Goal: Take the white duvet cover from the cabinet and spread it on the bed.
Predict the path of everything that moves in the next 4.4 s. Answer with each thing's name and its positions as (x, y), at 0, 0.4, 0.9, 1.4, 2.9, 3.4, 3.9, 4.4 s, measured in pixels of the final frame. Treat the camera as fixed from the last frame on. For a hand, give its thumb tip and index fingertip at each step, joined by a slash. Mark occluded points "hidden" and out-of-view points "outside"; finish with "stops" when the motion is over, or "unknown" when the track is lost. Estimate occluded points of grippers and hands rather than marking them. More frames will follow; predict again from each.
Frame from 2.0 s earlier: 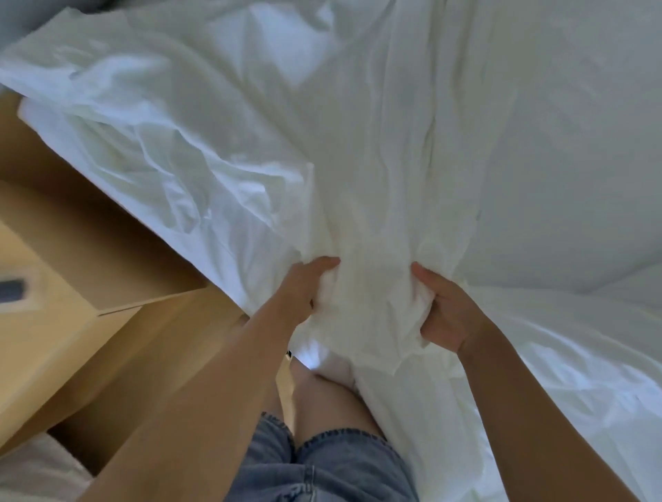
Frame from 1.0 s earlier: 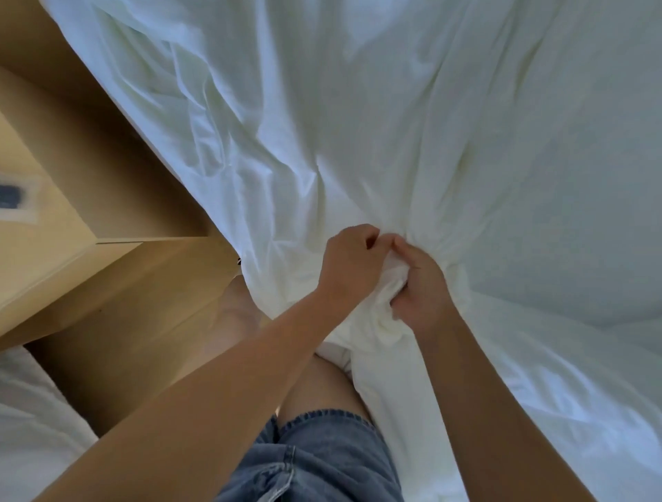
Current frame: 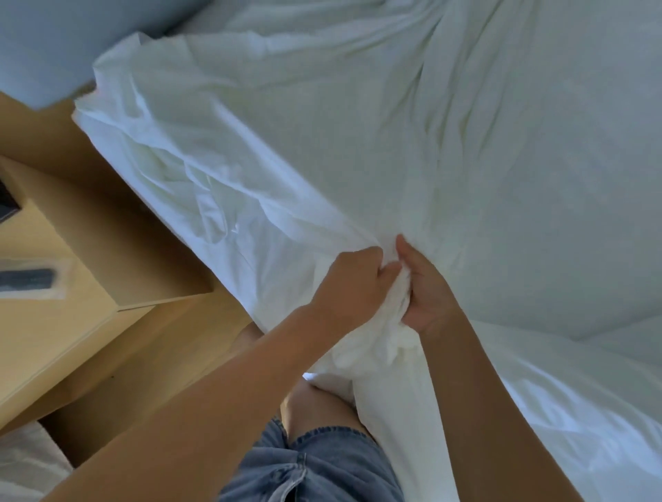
white duvet cover: (352, 176) (353, 92) (325, 51) (322, 56) (343, 88) (335, 99) (331, 102) (309, 101)
left hand: (393, 254)/(373, 276) (313, 178)/(294, 165) (355, 168)/(333, 186) (313, 128)/(300, 166) (360, 152)/(359, 178) (353, 189)/(331, 206) (384, 215)/(360, 179) (357, 300)/(354, 307)
right hand: (396, 236)/(363, 247) (400, 163)/(354, 177) (364, 135)/(332, 154) (349, 165)/(310, 158) (402, 206)/(370, 192) (362, 237)/(346, 241) (377, 226)/(351, 221) (336, 225)/(330, 228)

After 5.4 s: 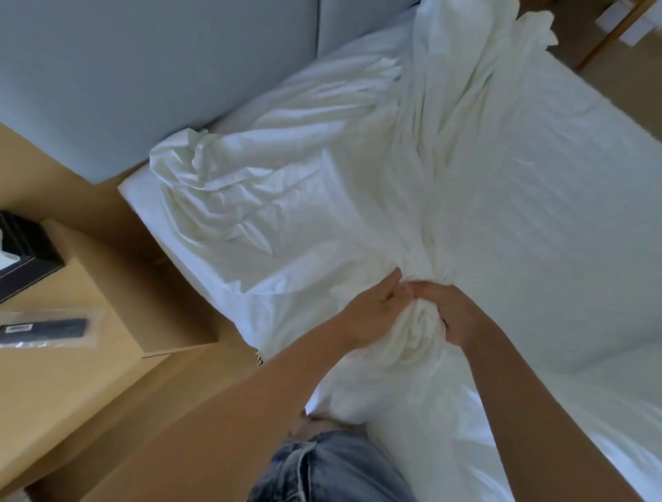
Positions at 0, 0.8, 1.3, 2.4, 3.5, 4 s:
white duvet cover: (362, 197) (352, 243) (333, 240) (297, 249) (298, 241) (285, 224)
left hand: (411, 284)/(400, 265) (338, 291)/(345, 303) (309, 357)/(312, 343) (272, 370)/(281, 367) (312, 300)/(299, 321) (293, 292)/(302, 307)
right hand: (404, 291)/(392, 293) (388, 306)/(389, 294) (341, 316)/(341, 315) (325, 317)/(328, 314) (308, 299)/(294, 311) (283, 287)/(278, 290)

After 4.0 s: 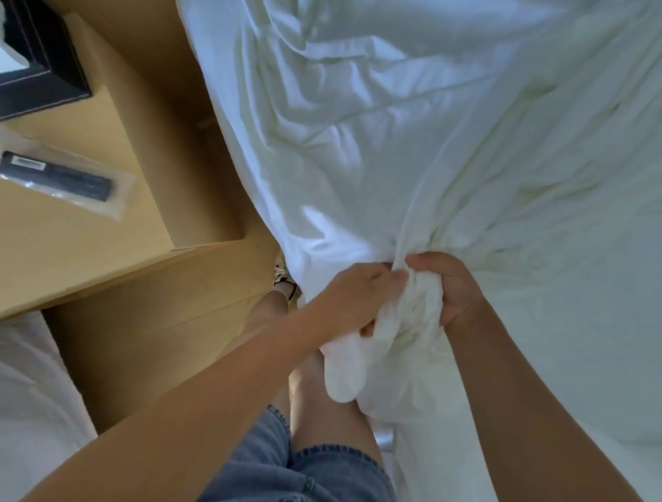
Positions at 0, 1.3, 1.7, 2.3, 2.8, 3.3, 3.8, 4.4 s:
white duvet cover: (434, 166) (404, 136) (400, 131) (402, 144) (406, 132) (403, 103) (402, 102) (375, 125)
left hand: (402, 269)/(403, 290) (344, 195)/(351, 207) (331, 214)/(324, 213) (292, 201)/(281, 244) (334, 159)/(324, 163) (360, 181)/(356, 201) (296, 120)/(291, 145) (225, 205)/(203, 207)
right hand: (402, 266)/(381, 257) (399, 243)/(397, 228) (381, 221)/(375, 219) (391, 232)/(389, 217) (372, 203)/(356, 197) (385, 144)/(352, 157) (365, 152)/(361, 151) (346, 162)/(328, 167)

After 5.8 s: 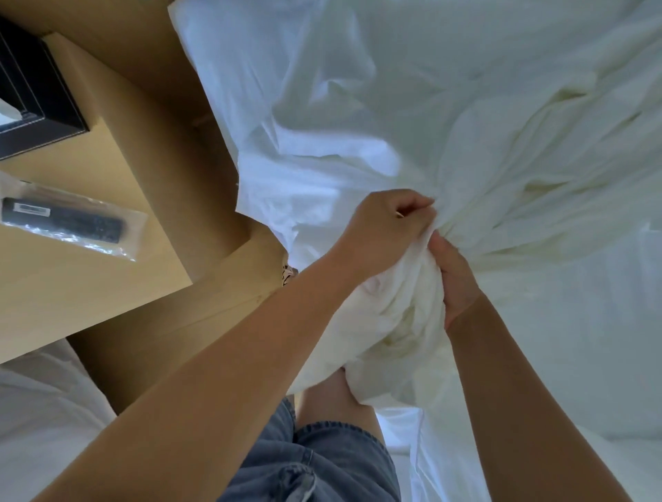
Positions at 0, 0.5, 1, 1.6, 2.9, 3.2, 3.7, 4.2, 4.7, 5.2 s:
white duvet cover: (445, 176) (424, 186) (422, 176) (422, 168) (400, 180) (399, 169) (420, 168) (418, 173) (421, 176) (439, 166)
left hand: (427, 206)/(439, 208) (406, 264)/(412, 211) (373, 195)/(355, 175) (379, 220)/(327, 170) (338, 236)/(345, 201) (298, 210)/(299, 201) (368, 193)/(349, 170) (348, 272)/(360, 265) (328, 203)/(331, 220) (338, 153)/(344, 160)
right hand: (420, 225)/(390, 230) (415, 235)/(378, 226) (405, 234)/(378, 210) (394, 220)/(366, 216) (384, 210)/(363, 205) (403, 224)/(386, 206) (396, 227)/(365, 215) (386, 232)/(344, 227) (391, 249)/(360, 233) (428, 249)/(383, 230)

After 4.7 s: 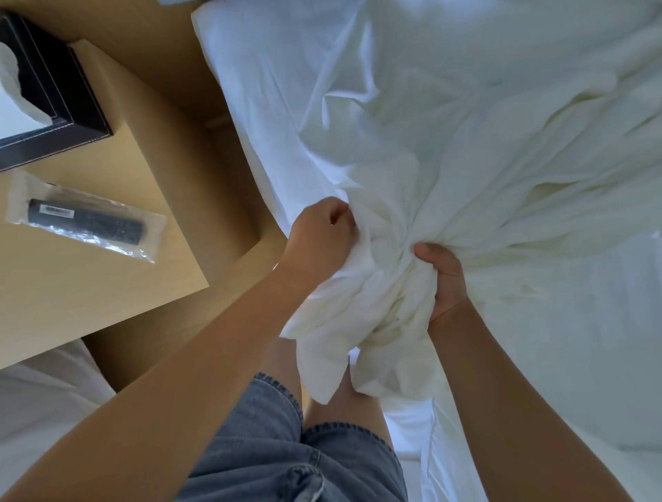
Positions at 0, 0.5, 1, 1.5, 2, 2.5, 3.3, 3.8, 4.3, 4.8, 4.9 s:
white duvet cover: (445, 186) (465, 177) (470, 189) (506, 236) (542, 314) (532, 320) (475, 99) (440, 197) (435, 215) (436, 221) (436, 221)
white quilted duvet: (455, 466) (455, 466) (455, 466) (455, 466) (455, 466) outside (561, 406) (523, 397) stops
left hand: (349, 210)/(351, 227) (361, 161)/(367, 169) (356, 181)/(352, 194) (498, 334)/(435, 309) (508, 399)/(485, 352) (471, 359)/(475, 331) (336, 220)/(349, 155) (387, 303)/(396, 256) (357, 280)/(392, 273) (375, 267)/(374, 269) (366, 263)/(369, 274)
right hand: (417, 259)/(383, 241) (457, 261)/(407, 240) (438, 257)/(412, 230) (444, 299)/(427, 284) (467, 414)/(486, 397) (436, 405)/(490, 398) (398, 263)/(407, 219) (388, 295)/(385, 270) (384, 283)/(385, 259) (400, 296)/(393, 273) (399, 295)/(394, 274)

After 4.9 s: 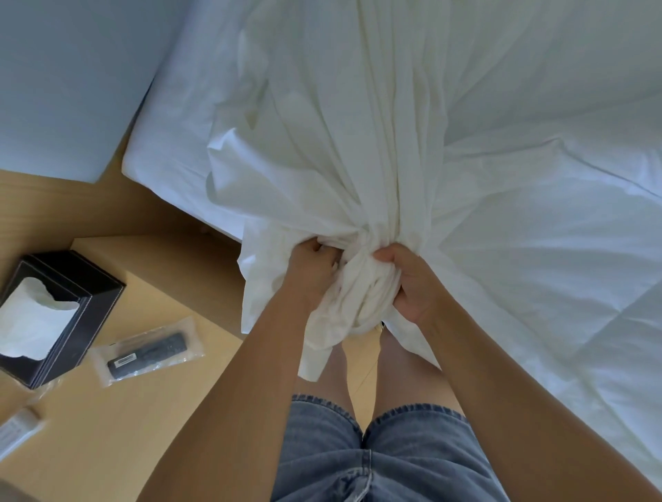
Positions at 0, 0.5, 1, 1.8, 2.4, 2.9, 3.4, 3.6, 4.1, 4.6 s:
white duvet cover: (357, 176) (367, 186) (361, 179) (403, 190) (392, 202) (392, 201) (413, 204) (428, 203) (438, 215) (447, 238)
left hand: (333, 249)/(337, 257) (351, 261)/(352, 263) (295, 241)/(295, 260) (359, 261)/(351, 267) (344, 261)/(321, 277) (343, 244)/(332, 257) (391, 242)/(363, 244) (404, 230)/(384, 232) (430, 212)/(403, 237) (367, 192)/(334, 213)
right hand: (369, 256)/(360, 242) (392, 258)/(377, 237) (382, 240)/(384, 226) (369, 222)/(389, 217) (353, 191)/(388, 158) (428, 168)/(442, 181) (427, 302)/(425, 301) (411, 305)/(412, 277) (424, 329)/(414, 297) (494, 345)/(503, 324)

